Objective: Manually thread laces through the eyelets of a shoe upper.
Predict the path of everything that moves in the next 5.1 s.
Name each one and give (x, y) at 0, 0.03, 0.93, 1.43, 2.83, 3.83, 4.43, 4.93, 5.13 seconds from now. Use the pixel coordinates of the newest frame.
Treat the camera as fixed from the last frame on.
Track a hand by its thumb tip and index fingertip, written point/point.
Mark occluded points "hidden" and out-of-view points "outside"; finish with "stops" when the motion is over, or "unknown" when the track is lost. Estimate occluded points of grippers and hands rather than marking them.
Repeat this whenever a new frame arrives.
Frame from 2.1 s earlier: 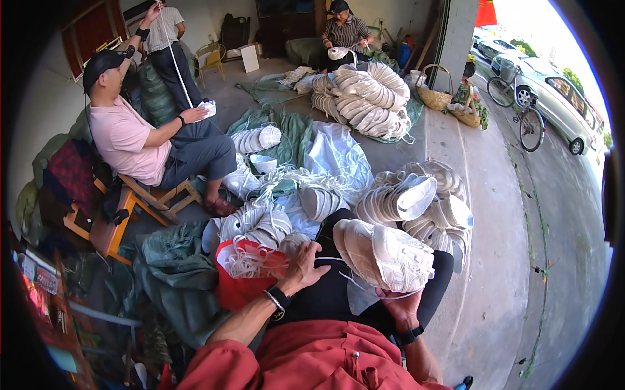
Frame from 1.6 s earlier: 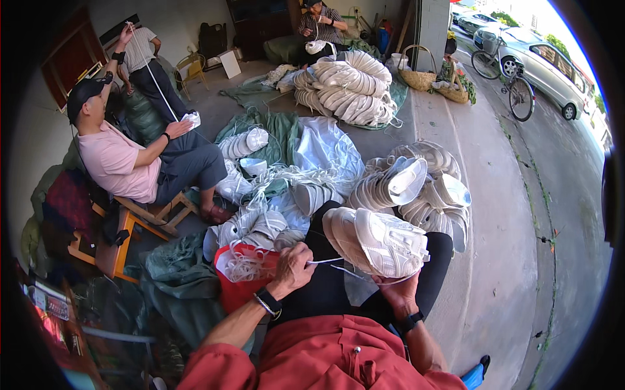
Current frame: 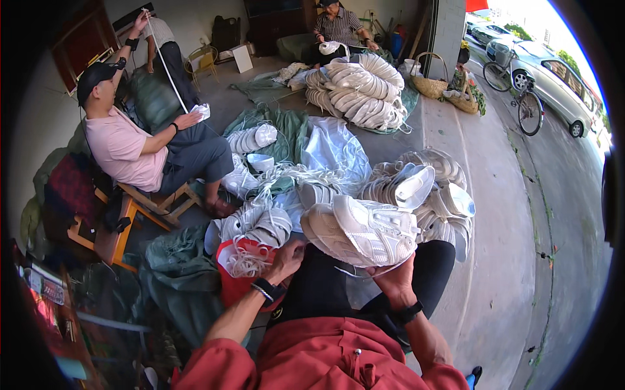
stack of white shoe uppers: (363, 232) (363, 232) (373, 243) (372, 242) (359, 228) (359, 234) (347, 289) (352, 298) (352, 303)
white shoelace: (347, 272) (346, 272) (280, 245) (227, 294) hidden hidden hidden hidden hidden
left hand: (304, 253)/(304, 247) (303, 253)/(304, 248) (238, 243)/(238, 242) (176, 307)/(171, 310) (287, 258)/(292, 266) (263, 230)/(258, 241) (322, 257)/(324, 250) (315, 296)/(324, 284) (318, 310)/(323, 301)
right hand: (413, 241)/(385, 231) (413, 241)/(385, 230) (415, 258)/(391, 250) (415, 257)/(389, 248) (409, 228)/(382, 220) (394, 242)/(375, 238) (382, 278)/(371, 267) (390, 282)/(386, 274) (390, 289)/(386, 278)

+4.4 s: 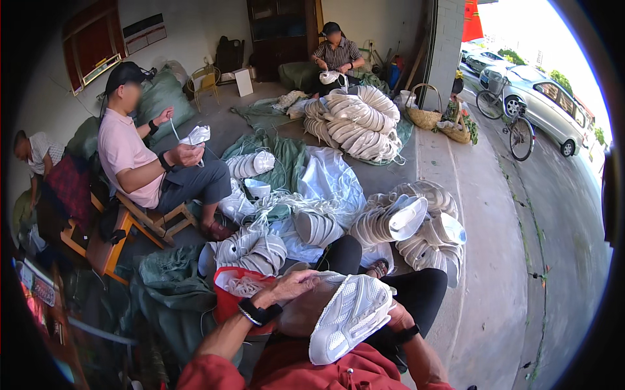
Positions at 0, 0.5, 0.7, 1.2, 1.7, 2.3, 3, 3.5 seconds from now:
stack of white shoe uppers: (342, 312) (348, 320) (348, 324) (355, 320) (356, 323) (353, 325) (341, 306) (334, 300)
left hand: (319, 282)/(321, 275) (314, 317)/(321, 307) (317, 330)/(321, 322) (325, 326)/(319, 322) (331, 327)/(328, 322) (339, 325)/(340, 329) (311, 282)/(311, 294) (308, 280)/(316, 282)
right hand: (375, 302)/(365, 292) (383, 306)/(380, 298) (384, 311)/(379, 302) (392, 320)/(391, 300) (393, 315)/(393, 295) (385, 317)/(386, 292) (385, 304)/(383, 292) (369, 282)/(366, 269)

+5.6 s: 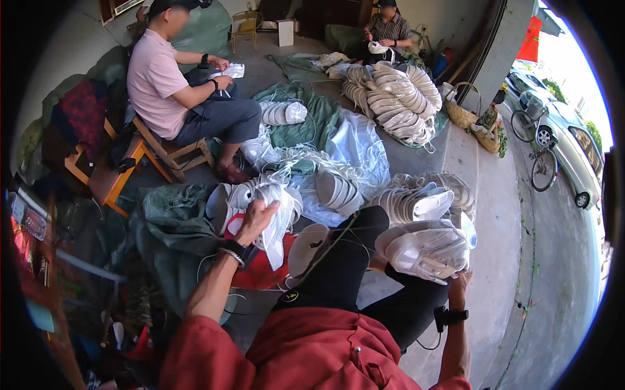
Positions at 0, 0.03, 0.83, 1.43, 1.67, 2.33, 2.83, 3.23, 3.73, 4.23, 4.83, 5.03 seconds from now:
stack of white shoe uppers: (426, 251) (425, 253) (397, 266) (392, 263) (392, 262) (393, 258) (395, 257) (392, 258) (391, 254) (391, 263) (368, 283) (363, 288)
white shoe upper: (276, 222) (279, 219) (300, 232) (298, 235) (297, 235) (298, 235) (297, 235) (302, 232) (306, 236) (320, 228) (316, 212) (331, 224)
left hand: (274, 202)/(265, 210) (289, 206)/(273, 217) (309, 246)/(306, 242) (303, 244)/(303, 246) (304, 246)/(303, 248) (308, 239)/(306, 235) (308, 237)/(304, 229) (308, 226)/(308, 223) (302, 250)/(299, 249) (307, 244)/(297, 241) (309, 229)/(292, 233) (328, 241)/(308, 243)
right hand: (452, 268)/(452, 261) (454, 266)/(454, 260) (423, 279)/(422, 275) (416, 277)/(417, 276) (415, 276)/(417, 276) (415, 277)/(419, 276) (418, 276)/(421, 275) (416, 275)/(419, 274) (418, 265)/(417, 262) (416, 276)/(419, 263) (398, 295)/(398, 279) (395, 304)/(393, 294)

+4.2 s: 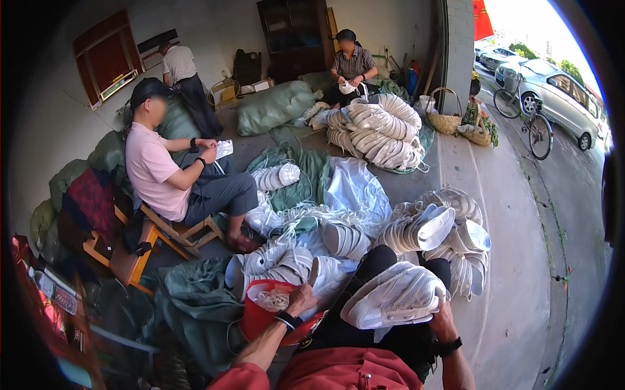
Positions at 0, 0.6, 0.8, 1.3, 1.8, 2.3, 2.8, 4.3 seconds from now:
stack of white shoe uppers: (395, 297) (378, 320) (378, 326) (381, 307) (409, 264) (445, 253) (464, 197) (297, 169)
white shoe upper: (327, 280) (319, 267) (337, 274) (331, 285) (314, 262) (280, 254) (224, 243) (211, 131)
white shoe upper: hidden hidden hidden hidden hidden (328, 297) (324, 276) (305, 275)
left hand: (318, 297)/(309, 296) (316, 284)/(302, 290) (337, 290)/(319, 296) (326, 287)/(319, 290) (307, 271)/(299, 278) (275, 259)/(272, 262) (203, 239)/(202, 239) (187, 130)/(204, 125)
right hand: (423, 303)/(424, 289) (410, 324)/(407, 309) (412, 333)/(409, 324) (412, 309)/(409, 301) (439, 270)/(431, 262) (462, 271)/(451, 263) (486, 213)/(472, 204) (357, 165)/(331, 168)

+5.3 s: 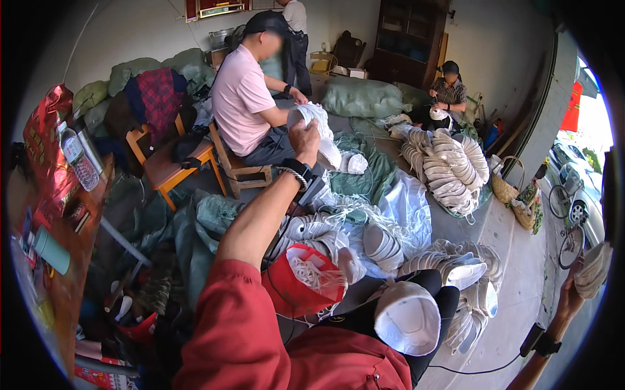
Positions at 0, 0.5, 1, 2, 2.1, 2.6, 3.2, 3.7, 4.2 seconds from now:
stack of white shoe uppers: (593, 270) (572, 280) (553, 286) (537, 280) (531, 274) (507, 260) (502, 258) (508, 280) (489, 310)
white shoe upper: (316, 132) (396, 135) (290, 258) (314, 279) (314, 279) (312, 284) (314, 278) stops
white shoe upper: (407, 318) (407, 318) (407, 318) (407, 318) (407, 318) (407, 318) (407, 318) (407, 318) (422, 312)
left hand: (315, 118)/(312, 126) (389, 125)/(392, 126) (282, 249)/(283, 253) (320, 281)/(317, 281) (318, 279)/(318, 283) (305, 279)/(304, 281) (314, 275)/(304, 262) (371, 268)/(368, 269) (421, 292)/(408, 268)

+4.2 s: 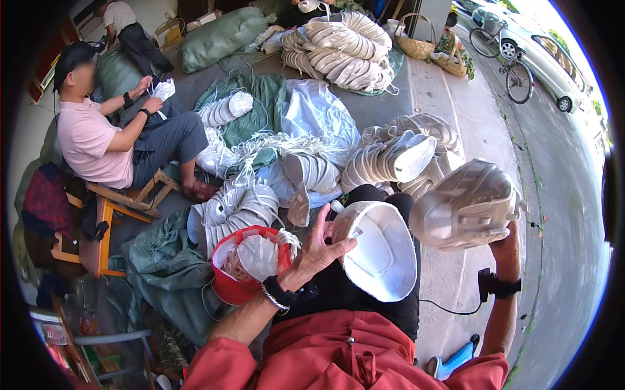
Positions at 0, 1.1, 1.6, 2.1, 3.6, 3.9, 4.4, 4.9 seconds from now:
stack of white shoe uppers: (465, 206) (429, 229) (399, 236) (426, 223) (405, 225) (400, 225) (393, 225) (390, 226)
left hand: (354, 241)/(329, 206) (389, 243)/(373, 213) (403, 259)/(404, 226) (397, 233)/(368, 188) (384, 249)/(382, 260) (384, 255)/(379, 264) (378, 278)/(372, 258) (366, 300)/(366, 291)
right hand: (503, 218)/(499, 199) (428, 249)/(439, 208) (428, 256)/(425, 218) (473, 213)/(455, 197) (416, 178)/(423, 173) (407, 181)/(413, 176) (397, 186)/(405, 169) (400, 214)/(410, 191)

